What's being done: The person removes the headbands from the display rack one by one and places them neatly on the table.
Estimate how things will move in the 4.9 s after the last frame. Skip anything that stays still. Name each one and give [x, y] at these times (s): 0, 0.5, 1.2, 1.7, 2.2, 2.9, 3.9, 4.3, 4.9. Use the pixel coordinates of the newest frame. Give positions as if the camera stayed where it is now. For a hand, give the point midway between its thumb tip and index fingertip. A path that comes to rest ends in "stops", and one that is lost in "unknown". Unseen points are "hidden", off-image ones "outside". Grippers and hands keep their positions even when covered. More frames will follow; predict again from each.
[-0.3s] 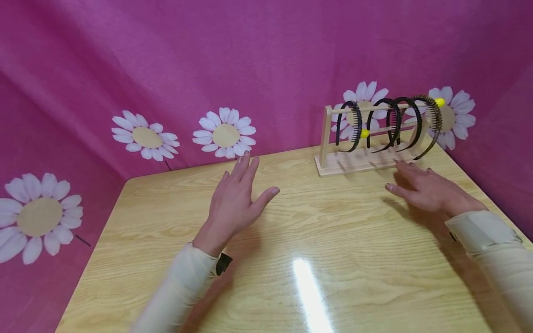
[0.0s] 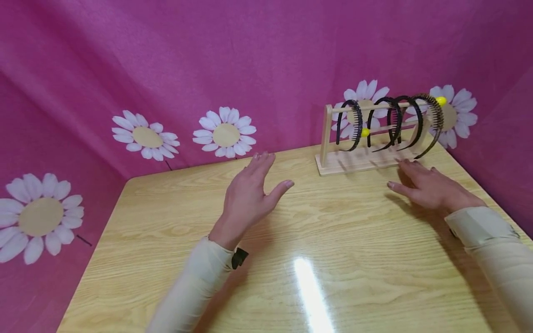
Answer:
black toothed headband: [351, 124] [351, 124] [351, 124] [351, 124] [351, 120] [351, 120] [354, 102] [355, 92] [356, 79]
left hand: [285, 169] [299, 160] [327, 151] [351, 138] [358, 132] [361, 133] [360, 115] [359, 105] [360, 94]

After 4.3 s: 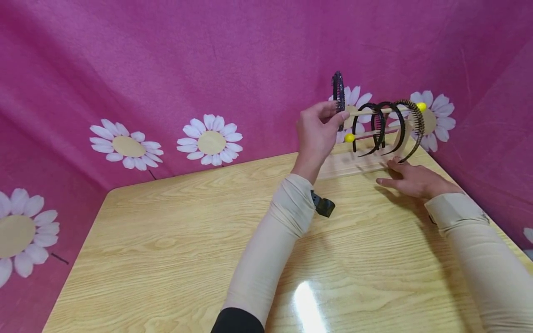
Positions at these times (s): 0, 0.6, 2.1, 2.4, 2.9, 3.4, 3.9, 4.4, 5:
black toothed headband: [339, 98] [339, 86] [357, 119] [358, 130] [359, 149] [356, 164] [357, 176] [357, 184] [359, 193]
left hand: [343, 111] [343, 100] [334, 117] [336, 127] [336, 145] [335, 158] [336, 169] [335, 176] [338, 183]

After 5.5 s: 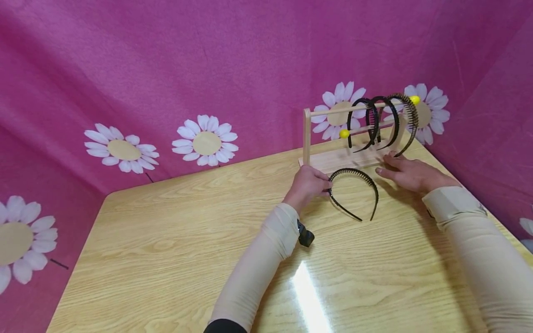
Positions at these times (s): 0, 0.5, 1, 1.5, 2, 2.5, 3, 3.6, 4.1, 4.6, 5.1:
black toothed headband: [363, 124] [363, 124] [363, 124] [363, 124] [363, 124] [363, 124] [363, 124] [363, 124] [363, 123] [365, 120] [365, 112]
left hand: [332, 182] [332, 185] [333, 187] [333, 188] [332, 185] [336, 173] [355, 150] [372, 136] [375, 133] [374, 131] [375, 125]

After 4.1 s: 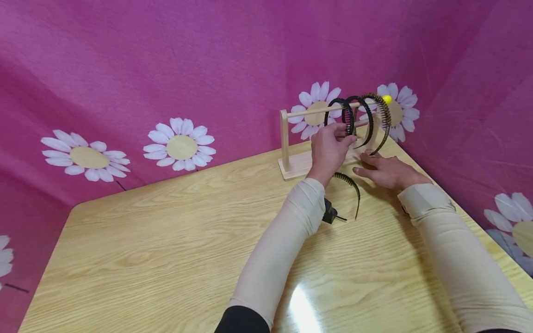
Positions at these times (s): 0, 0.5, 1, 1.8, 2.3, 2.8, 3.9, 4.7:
black toothed headband: [340, 122] [341, 120] [341, 112] [338, 100] [336, 93] [336, 85] [327, 77] [339, 92]
left hand: [351, 132] [350, 131] [350, 124] [345, 114] [342, 108] [341, 100] [335, 92] [339, 100]

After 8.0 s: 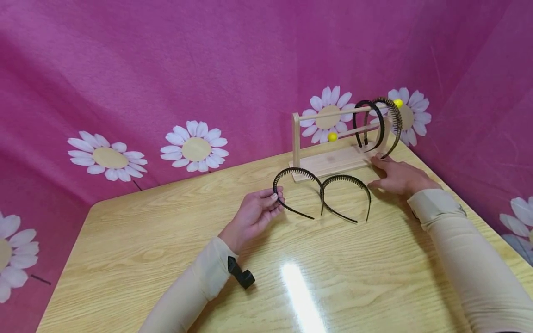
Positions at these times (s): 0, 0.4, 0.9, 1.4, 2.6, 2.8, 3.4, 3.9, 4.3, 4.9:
black toothed headband: [298, 191] [297, 196] [296, 201] [296, 203] stops
left hand: [282, 191] [282, 194] [281, 198] [282, 199] [277, 202] [277, 203] [276, 204] [272, 193] [288, 185] [315, 173]

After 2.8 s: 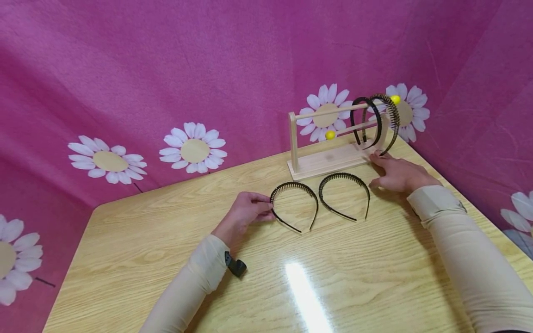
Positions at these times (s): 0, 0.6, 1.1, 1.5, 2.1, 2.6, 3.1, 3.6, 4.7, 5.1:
left hand: [276, 202] [275, 204] [271, 193] [287, 184] [312, 171] [329, 162] [347, 151] [363, 143] [375, 135] [380, 134]

